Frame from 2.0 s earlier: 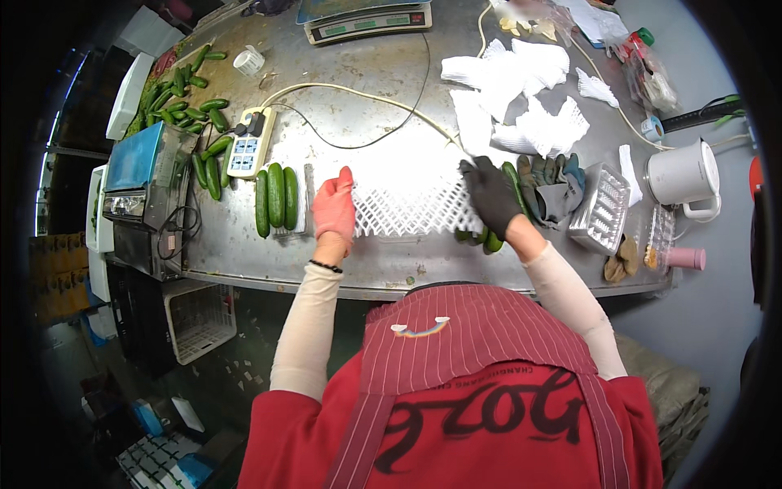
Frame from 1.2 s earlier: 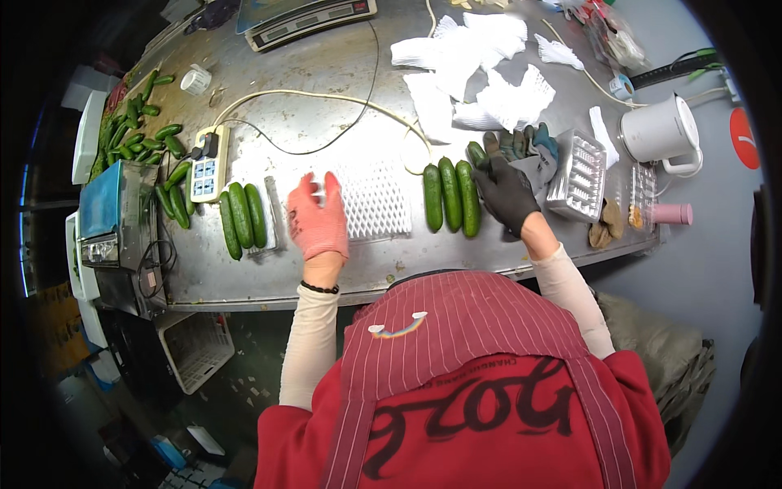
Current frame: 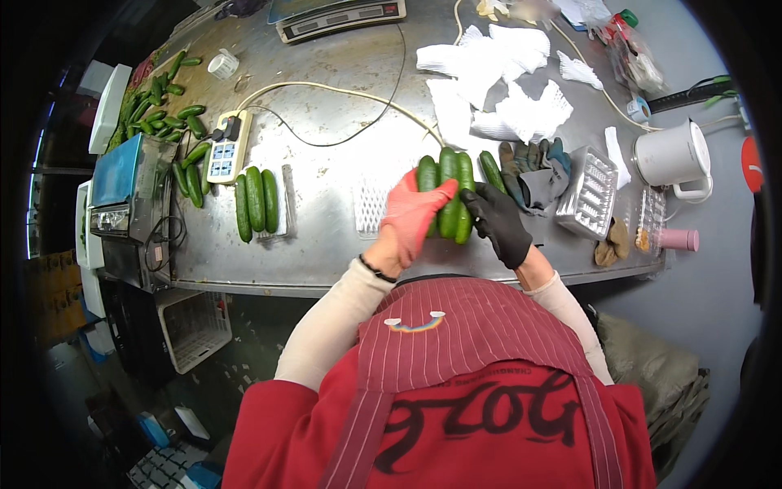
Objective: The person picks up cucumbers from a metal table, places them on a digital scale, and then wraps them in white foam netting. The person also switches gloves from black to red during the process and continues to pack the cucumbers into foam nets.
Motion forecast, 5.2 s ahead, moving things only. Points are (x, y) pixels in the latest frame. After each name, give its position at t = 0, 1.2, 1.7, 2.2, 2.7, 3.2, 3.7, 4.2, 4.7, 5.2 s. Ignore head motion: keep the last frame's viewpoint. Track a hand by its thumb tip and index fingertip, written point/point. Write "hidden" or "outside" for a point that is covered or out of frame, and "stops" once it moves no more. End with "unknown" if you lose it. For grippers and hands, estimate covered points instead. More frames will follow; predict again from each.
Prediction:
white foam net: (370, 208) (382, 212) (392, 210) (391, 210) (359, 214) (361, 220) (361, 220) (361, 220) (352, 198) (344, 180)
short green cucumber: (428, 189) (345, 186) (369, 186) (350, 183) (331, 212) (334, 204) (332, 210) (332, 213) (354, 188) (358, 186)
green cucumber: (448, 192) (384, 200) (384, 200) (385, 199) (366, 200) (359, 208) (359, 208) (359, 208) (359, 208) hidden
light green cucumber: (464, 196) (400, 198) (407, 200) (403, 199) (383, 195) stops
long dark green cucumber: (494, 175) (494, 175) (494, 175) (494, 175) (494, 175) (492, 176) (391, 187) (384, 189) (386, 187) (381, 183)
left hand: (449, 182)/(443, 175) (365, 186)/(347, 184) (380, 189)/(368, 175) (363, 185)/(354, 182) (341, 201)/(340, 192) (354, 200)/(346, 204) (349, 202)/(346, 199) (344, 195)/(342, 200) (363, 177)/(348, 177) (361, 197)/(343, 185)
right hand: (460, 192)/(456, 195) (405, 190)/(420, 179) (400, 204)/(425, 168) (395, 200)/(418, 164) (386, 207)/(393, 180) (493, 198)/(511, 175) (397, 196)/(402, 185) (394, 191)/(401, 175) (402, 182)/(404, 178) (397, 198)/(402, 173)

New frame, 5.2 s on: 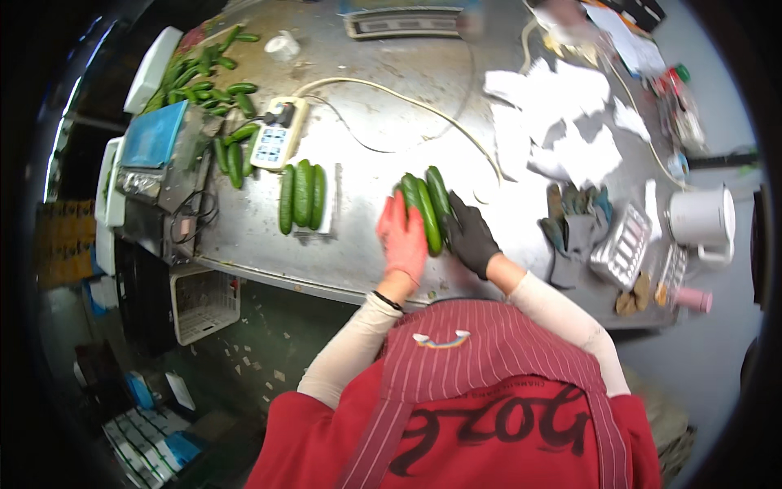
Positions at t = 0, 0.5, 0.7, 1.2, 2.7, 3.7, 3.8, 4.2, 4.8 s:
white foam net: (405, 192) (398, 174) (383, 169) (378, 183) (306, 221) stops
short green cucumber: (411, 198) (360, 177) (345, 170) (340, 188) (273, 220) stops
green cucumber: hidden hidden hidden (332, 202) (271, 229) stops
light green cucumber: (429, 216) (374, 190) (357, 181) (357, 198) (285, 228) stops
long dark green cucumber: (440, 202) (386, 192) (371, 184) (369, 195) (296, 226) stops
cucumbers on a foam net: (304, 196) (304, 196) (304, 196) (307, 190) (245, 222) stops
white foam net sleeve: hidden hidden hidden hidden hidden (503, 241) (500, 236) (549, 235) (549, 235)
left hand: (412, 209)/(395, 193) (360, 192)/(352, 163) (354, 195)/(346, 171) (285, 160)/(266, 160) (227, 192)/(226, 189) (497, 181)/(494, 195) (484, 171)/(485, 188) (233, 152)/(225, 156) (256, 157)/(247, 157)
right hand: (446, 217)/(454, 193) (388, 208)/(398, 184) (370, 203)/(381, 179) (368, 208)/(390, 177) (382, 205)/(392, 185) (514, 206)/(522, 192) (527, 205)/(533, 194) (562, 181)/(573, 155) (273, 83)/(287, 82)

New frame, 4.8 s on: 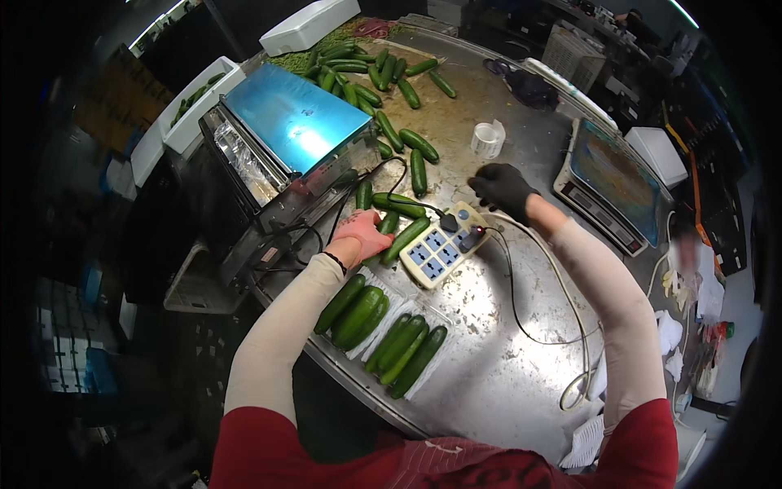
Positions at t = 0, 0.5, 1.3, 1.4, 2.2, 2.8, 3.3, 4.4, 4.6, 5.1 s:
wrapping machine with blue top: (281, 153) (281, 153) (281, 153) (281, 153) (271, 168) (274, 163) (244, 156) (241, 194) (238, 195) (231, 193)
pile of cucumbers: (367, 79) (367, 79) (367, 79) (367, 79) (367, 79) (367, 79) (367, 79) (359, 92) (364, 100) (413, 151)
left hand: (393, 239)/(376, 223) (400, 235)/(388, 215) (198, 266)/(207, 261) (182, 281)/(196, 277) (188, 167)/(198, 171) (190, 175)/(193, 174) (169, 167)/(181, 164) stops
right hand: (469, 184)/(475, 189) (460, 176)/(473, 157) (599, 346)/(593, 332) (577, 328)/(566, 309) (404, 136)/(385, 142) (398, 156)/(391, 159) (334, 141)/(332, 155) (282, 117)/(287, 117) (294, 120)/(296, 119) (389, 145)/(390, 141)

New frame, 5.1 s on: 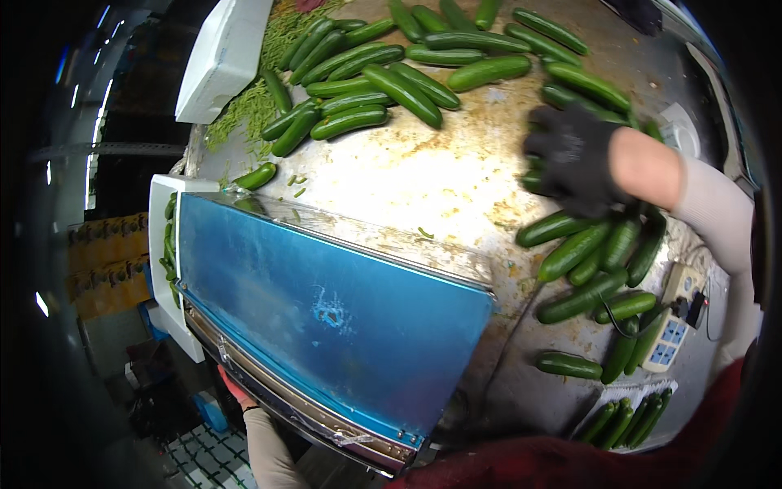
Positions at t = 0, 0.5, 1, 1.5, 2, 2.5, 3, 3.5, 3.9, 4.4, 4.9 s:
wrapping machine with blue top: (320, 328) (331, 324) (315, 312) (311, 313) (321, 308) (324, 297) (297, 299) (334, 303) (330, 309) (302, 326) (312, 357)
pile of cucumbers: (550, 153) (447, 72) (448, 54) (511, 91) (519, 66) (552, 81) (556, 122) (539, 118) stops
straight green cucumber: hidden hidden hidden hidden hidden (322, 11) (322, 11) (322, 11) (334, 19) (425, 38) (695, 265)
slightly curved green cucumber: hidden hidden (373, 199) (373, 199) (373, 199) (373, 199) (373, 199) (373, 199) (373, 199) (360, 186) (615, 231)
left hand: (226, 360)/(237, 345) (222, 372)/(233, 354) (221, 363)/(230, 341) (222, 365)/(233, 341) (230, 380)/(237, 361) (223, 373)/(230, 352) (221, 362)/(230, 336) (227, 372)/(230, 355) (227, 376)/(234, 357) (223, 359)/(236, 337) (173, 319)/(179, 313)
right hand: (578, 206)/(570, 193) (266, 192)/(243, 176) (338, 143)/(344, 118) (383, 95)/(349, 60) (300, 105)/(283, 83) (314, 97)/(292, 85) (438, 83)/(438, 63) (350, 16)/outside (348, 25)/(356, 8) (391, 208)/(395, 178) (636, 265)/(616, 236)

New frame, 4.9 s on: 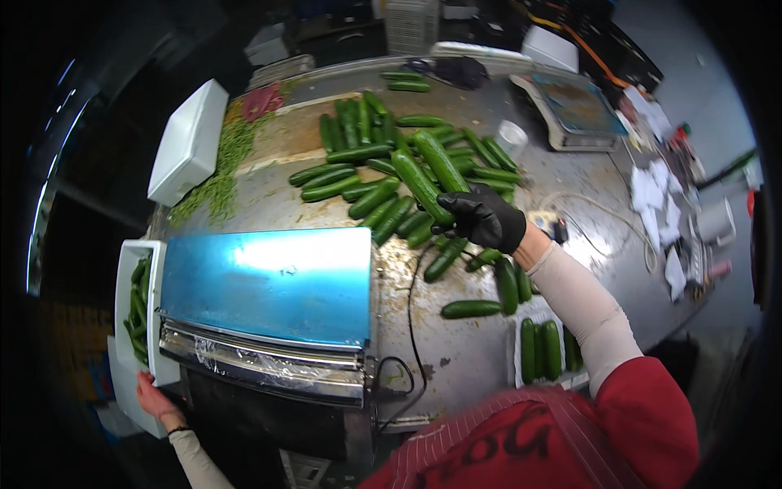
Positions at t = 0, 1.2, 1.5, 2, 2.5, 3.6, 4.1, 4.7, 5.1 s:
straight green cucumber: (440, 161) (618, 284) (618, 270) (594, 98) (591, 98) (599, 103) stops
slightly curved green cucumber: (422, 187) (591, 300) (597, 291) (587, 104) stops
small green cucumber: hidden hidden hidden hidden hidden (529, 154) (575, 107) (555, 105) (555, 105)
tapered green cucumber: hidden hidden hidden hidden hidden (578, 179) (605, 215) (587, 106) (573, 110)
left hand: (139, 371)/(143, 369) (593, 292)/(559, 267) (590, 268)/(576, 252) (535, 190)/(531, 203) (431, 185)/(417, 163) (525, 131)/(511, 133) (558, 115)/(562, 100) (563, 123)/(550, 112) (556, 133)/(547, 141)
right hand: (445, 198)/(434, 196) (592, 319)/(595, 284) (598, 318)/(595, 267) (582, 116)/(588, 95) (574, 106)/(576, 88) (593, 182)/(583, 185) (619, 220)/(609, 215) (591, 120)/(589, 108) (608, 186)/(609, 177)

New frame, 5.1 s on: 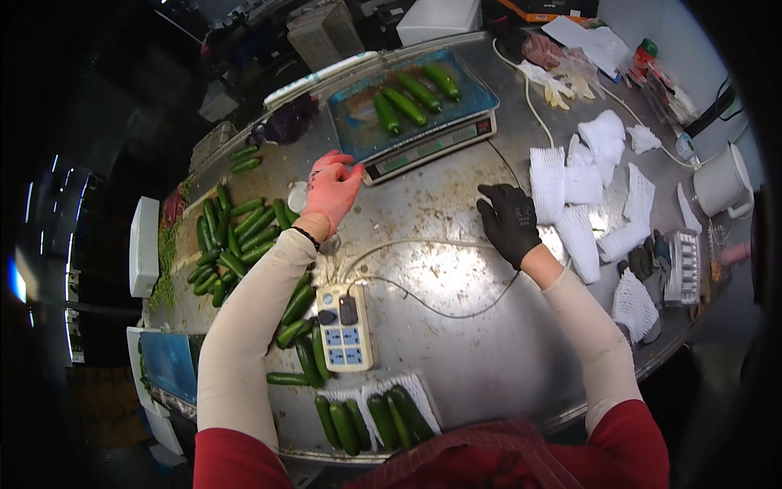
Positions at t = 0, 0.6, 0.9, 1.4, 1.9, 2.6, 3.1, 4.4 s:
plump green cucumber: hidden hidden hidden hidden (273, 240) (360, 232) (434, 226) (357, 144)
left hand: (359, 170)/(345, 188) (374, 236)/(367, 246) (363, 236)/(362, 235) (230, 253)/(225, 253) (281, 246)/(273, 232) (314, 197)/(328, 191) (407, 186)/(439, 193) (429, 230)/(406, 211)
right hand: (483, 205)/(483, 190) (484, 238)/(488, 221) (490, 236)/(494, 219) (494, 236)/(496, 218) (494, 241)/(496, 222) (432, 219)/(423, 206) (443, 211)/(441, 247) (366, 168)/(372, 142)

